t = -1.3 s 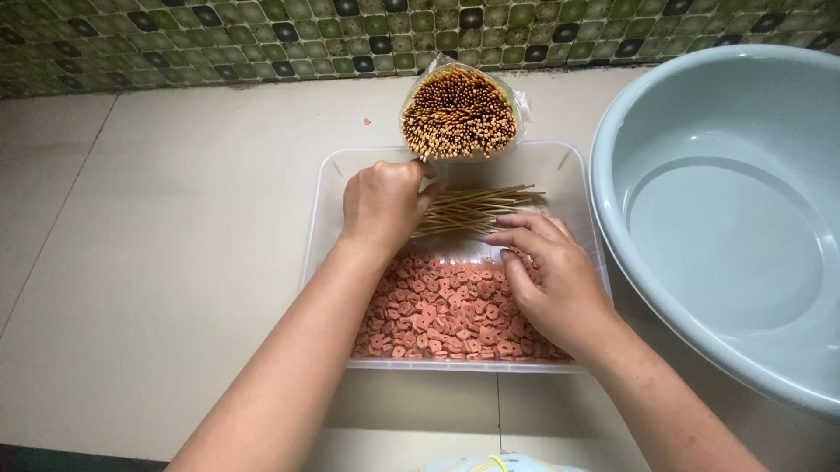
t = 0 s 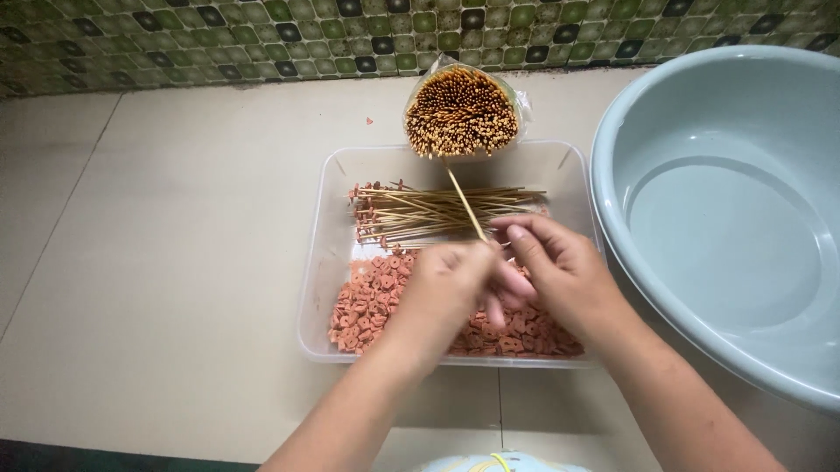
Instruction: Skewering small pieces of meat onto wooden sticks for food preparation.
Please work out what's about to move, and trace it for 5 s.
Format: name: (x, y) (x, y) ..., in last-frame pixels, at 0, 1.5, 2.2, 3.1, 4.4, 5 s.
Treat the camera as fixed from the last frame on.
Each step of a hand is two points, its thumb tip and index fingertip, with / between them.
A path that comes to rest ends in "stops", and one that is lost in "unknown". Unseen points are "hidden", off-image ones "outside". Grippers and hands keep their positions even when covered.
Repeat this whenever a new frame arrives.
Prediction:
wooden skewer: (475, 223) (463, 230) stops
left hand: (498, 251)/(529, 285) (503, 360)/(494, 351) (497, 351)/(503, 332) (503, 356)/(498, 353) (389, 197)/(392, 192) (395, 199)/(394, 189)
right hand: (517, 233)/(493, 226) (501, 261)/(481, 253) (503, 260)/(481, 252) (502, 258)/(480, 250) (510, 270)/(475, 235) (514, 270)/(483, 239)

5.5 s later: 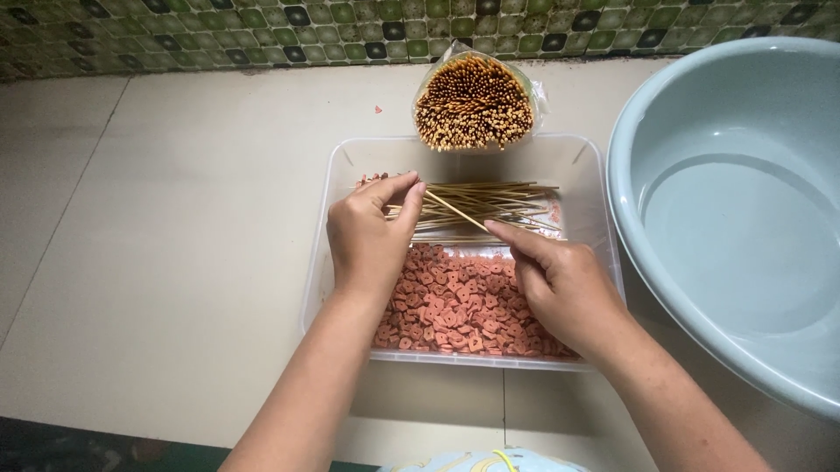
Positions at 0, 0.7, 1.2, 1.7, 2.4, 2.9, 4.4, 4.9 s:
wooden skewer: (475, 223) (476, 244) hidden hidden hidden hidden hidden hidden
pile of meat-tipped skewers: (454, 212) (454, 212) (454, 212) (454, 212) (466, 205) (465, 198) (448, 208) (448, 208)
left hand: (415, 187)/(413, 175) (451, 231)/(463, 234) (416, 176)/(421, 188) (428, 178)/(421, 180) (454, 244)/(450, 202) (437, 211)/(455, 195) (477, 174)/(452, 180) (456, 150)/(430, 154)
right hand: (522, 261)/(489, 226) (519, 268)/(486, 245) (520, 250)/(496, 211) (518, 251)/(502, 211) (517, 252)/(501, 210) (518, 252)/(502, 209) (515, 255)/(499, 227) (516, 254)/(500, 223)

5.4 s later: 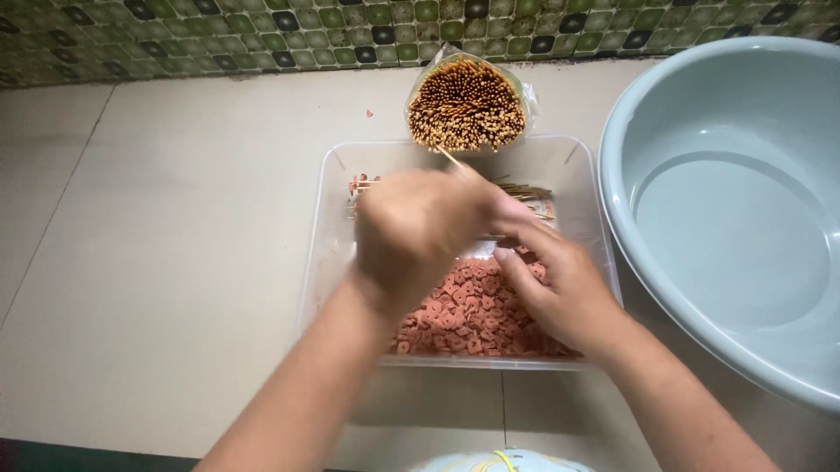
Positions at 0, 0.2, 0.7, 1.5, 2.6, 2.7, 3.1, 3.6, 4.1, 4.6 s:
wooden skewer: (458, 164) (501, 224) (480, 178) (484, 180) (486, 182) (486, 186) (487, 193) (482, 196) (457, 229) (460, 233)
left hand: (512, 183)/(493, 195) (592, 304)/(557, 320) (565, 343)/(573, 338) (544, 360)/(571, 352) (544, 346)/(566, 341) (543, 344)/(563, 340) (542, 349)/(552, 345) (479, 260)/(487, 252) (400, 190)/(392, 173) (395, 189)/(383, 171)
right hand: (498, 255)/(485, 230) (541, 217)/(491, 231) (519, 236)/(498, 228) (521, 237)/(499, 225) (522, 237)/(501, 227) (522, 238)/(500, 228) (519, 238)/(499, 230) (515, 237)/(496, 230) (504, 272)/(476, 238) (506, 271)/(485, 247)

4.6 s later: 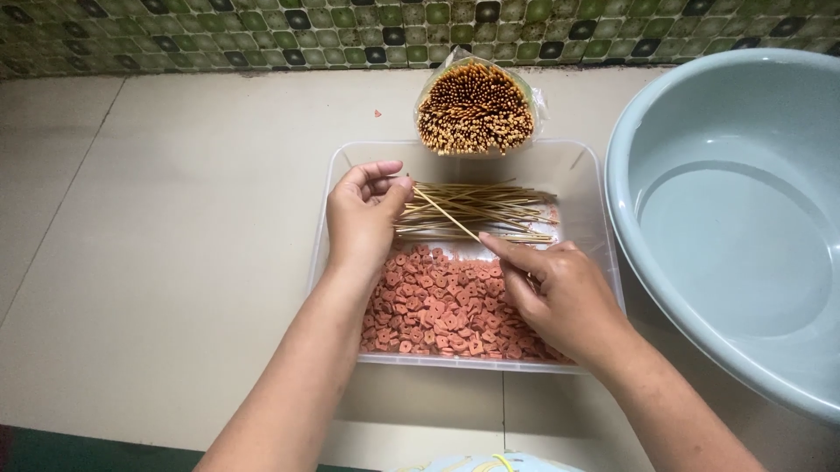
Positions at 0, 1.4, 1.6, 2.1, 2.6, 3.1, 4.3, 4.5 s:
left hand: (406, 186)/(395, 168) (451, 220)/(449, 219) (447, 215)/(447, 215) (418, 201)/(436, 200) (443, 150)/(428, 139) (431, 144)/(429, 150) (417, 116)/(417, 112) (465, 127)/(458, 117)
right hand: (515, 270)/(494, 246) (520, 260)/(495, 236) (526, 246)/(505, 214) (525, 254)/(501, 232) (522, 254)/(498, 237) (521, 253)/(497, 236) (514, 246)/(494, 231) (512, 247)/(495, 229)

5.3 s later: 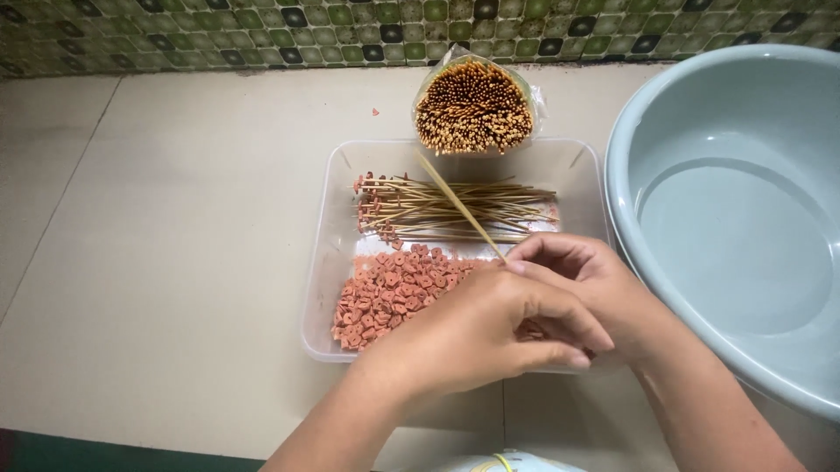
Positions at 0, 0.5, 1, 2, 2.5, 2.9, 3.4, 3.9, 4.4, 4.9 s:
left hand: (571, 373)/(597, 350) (509, 344)/(494, 307) (513, 362)/(494, 338) (509, 326)/(501, 318) (426, 193)/(429, 193) (400, 182)/(404, 188) (407, 186)/(399, 180) (423, 190)/(420, 186) (447, 227)/(450, 224) (413, 177)/(416, 190)
right hand: (519, 268)/(510, 271) (513, 254)/(505, 258) (510, 256)/(500, 262) (513, 256)/(498, 257) (509, 261)/(485, 245) (511, 266)/(484, 240) (515, 271)/(487, 245) (519, 269)/(495, 246) (508, 265)/(488, 246) (507, 259)/(499, 213)

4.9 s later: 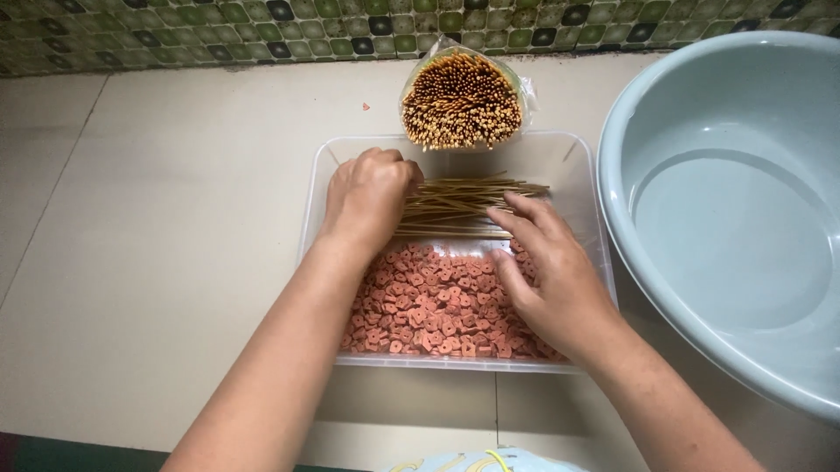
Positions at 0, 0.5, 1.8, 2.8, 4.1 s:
left hand: (405, 174)/(408, 187) (401, 179)/(408, 186) (435, 134)/(415, 142) (554, 346)/(554, 341) (496, 353)/(504, 354)
right hand: (499, 256)/(490, 210) (500, 256)/(486, 221) (501, 256)/(488, 225) (517, 250)/(492, 227) (517, 245)/(502, 226)

